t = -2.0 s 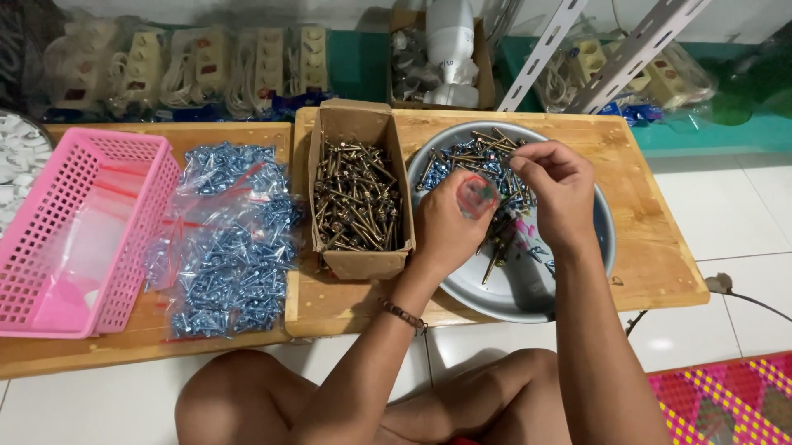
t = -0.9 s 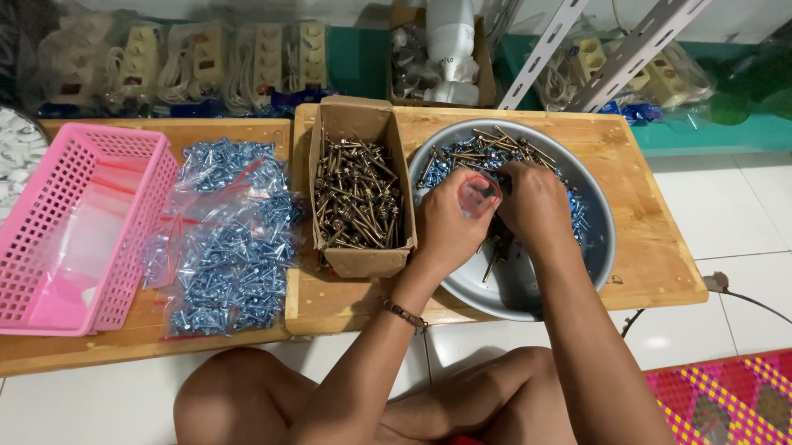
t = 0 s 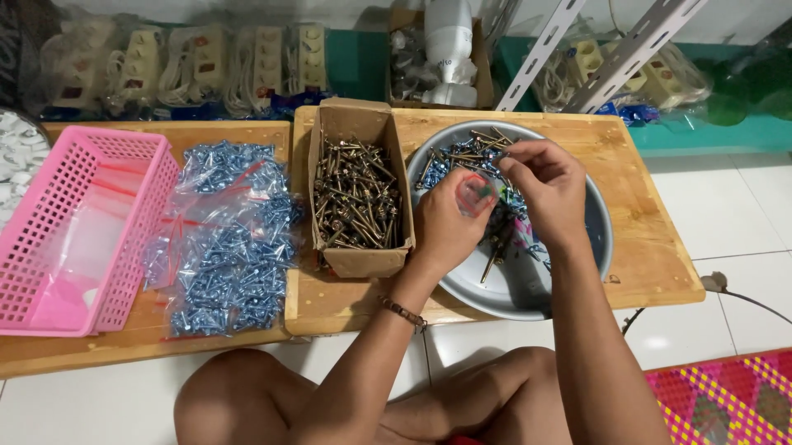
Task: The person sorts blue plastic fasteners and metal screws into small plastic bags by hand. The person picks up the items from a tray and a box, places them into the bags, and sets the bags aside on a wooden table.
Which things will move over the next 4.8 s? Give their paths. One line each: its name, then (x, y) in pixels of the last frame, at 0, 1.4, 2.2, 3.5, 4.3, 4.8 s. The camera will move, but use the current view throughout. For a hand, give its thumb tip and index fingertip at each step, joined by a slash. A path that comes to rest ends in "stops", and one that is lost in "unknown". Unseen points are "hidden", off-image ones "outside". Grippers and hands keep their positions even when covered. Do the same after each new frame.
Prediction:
right hand: (506, 165)/(510, 150) (513, 207)/(508, 199) (485, 192)/(484, 179) (491, 193)/(496, 178) (523, 204)/(511, 190) (533, 205)/(521, 192)

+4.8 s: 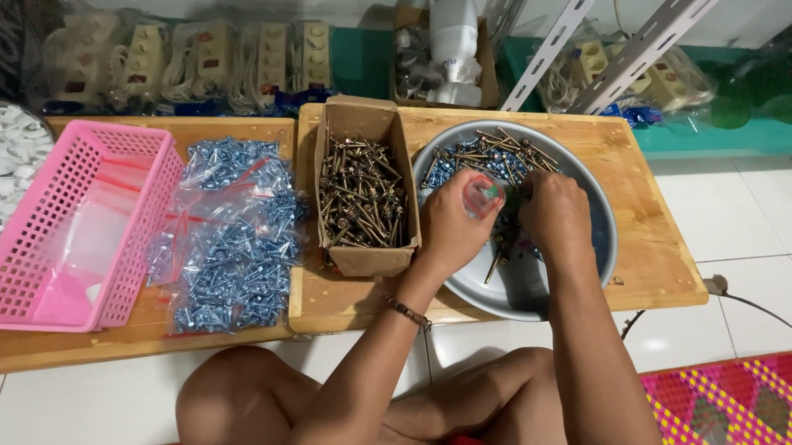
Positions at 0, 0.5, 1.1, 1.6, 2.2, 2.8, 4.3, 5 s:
right hand: (539, 206)/(526, 193) (526, 208)/(513, 192) (503, 177)/(514, 158) (522, 210)/(523, 197) (519, 201)/(518, 185) (520, 171)/(526, 162) (528, 204)/(522, 188) (523, 195)/(517, 184)

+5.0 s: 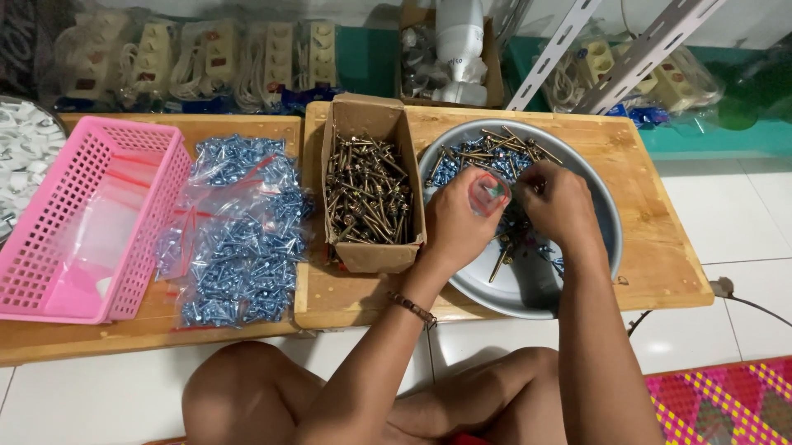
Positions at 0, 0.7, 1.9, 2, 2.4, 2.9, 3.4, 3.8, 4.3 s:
right hand: (526, 193)/(521, 183) (520, 176)/(520, 167) (502, 190)/(502, 176) (508, 183)/(509, 171) (517, 180)/(507, 166) (513, 187)/(507, 175) (515, 184)/(518, 177) (523, 167)/(527, 159) (509, 173)/(509, 167)

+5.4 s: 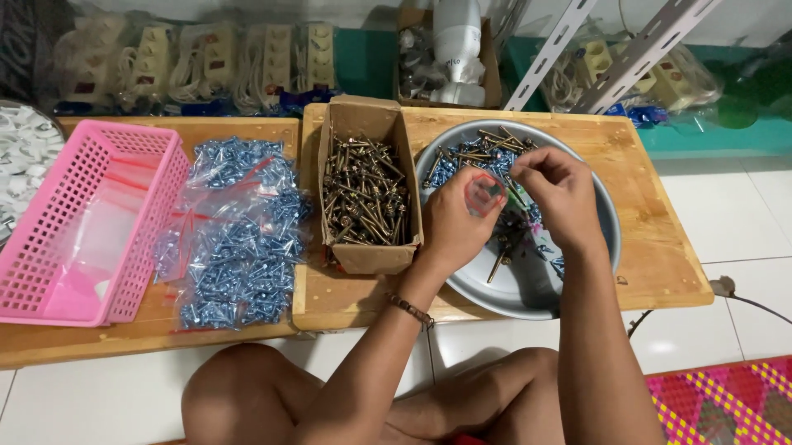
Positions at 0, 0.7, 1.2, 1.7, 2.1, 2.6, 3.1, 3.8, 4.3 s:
small clear zip bag with red seal: (484, 194) (483, 194) (484, 194) (486, 195) (486, 197) (504, 195) (512, 188) (511, 182) (511, 192)
left hand: (506, 205)/(495, 189) (506, 203)/(498, 189) (506, 204)/(498, 191) (508, 205)/(495, 184) (503, 207)/(495, 186) (520, 208)/(512, 190) (525, 199)/(518, 181) (513, 203)/(502, 169) (530, 211)/(508, 151)
right hand: (518, 174)/(513, 169) (514, 170)/(511, 166) (506, 194)/(505, 183) (526, 176)/(516, 166) (508, 174)/(506, 166) (505, 192)/(506, 187) (539, 173)/(534, 162) (501, 203)/(508, 201) (552, 184)/(547, 165)

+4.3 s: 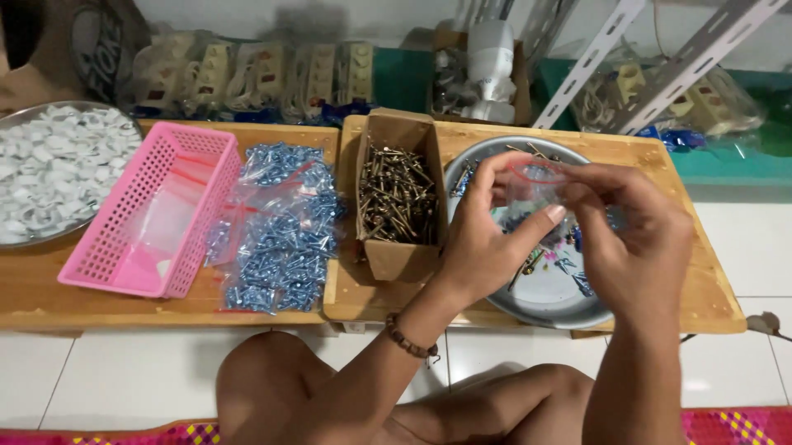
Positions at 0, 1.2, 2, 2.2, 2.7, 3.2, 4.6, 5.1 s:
small clear zip bag with red seal: (535, 198) (195, 262) (214, 253) stops
small clear zip bag with red seal: hidden (98, 215) (116, 183) (123, 189) (119, 202) (133, 183) (539, 273) (533, 261)
left hand: (552, 217)/(533, 161) (192, 307)/(150, 283) (95, 184)/(90, 178) (103, 189)/(103, 178) (95, 181)/(81, 161) (136, 176)/(155, 156) (550, 293)/(533, 245) (549, 261)/(527, 240)
right hand: (575, 194)/(571, 175) (205, 239)/(190, 244) (170, 208)/(174, 200) (173, 194)/(175, 197) (151, 181)/(154, 186) (165, 188)/(154, 179) (553, 268)/(551, 277) (544, 266)/(534, 266)

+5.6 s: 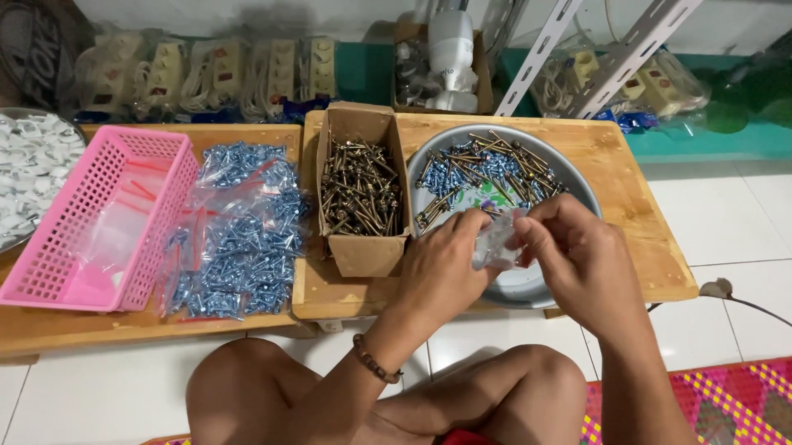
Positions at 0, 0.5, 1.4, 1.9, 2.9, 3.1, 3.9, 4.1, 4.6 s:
small clear zip bag with red seal: (497, 242) (517, 240) (499, 231) (512, 203) (502, 209) stops
left hand: (498, 264)/(484, 223) (533, 297)/(506, 184) (522, 245)/(505, 225) (542, 209)/(522, 186) (522, 225)/(515, 202) stops
right hand: (522, 229)/(524, 237) (526, 237)/(531, 233) (514, 245)/(513, 240) (538, 247)/(536, 242) (519, 201)/(516, 191) (538, 192)/(535, 182) (525, 219)/(526, 209) (528, 210)/(529, 200) (524, 196)/(520, 184)

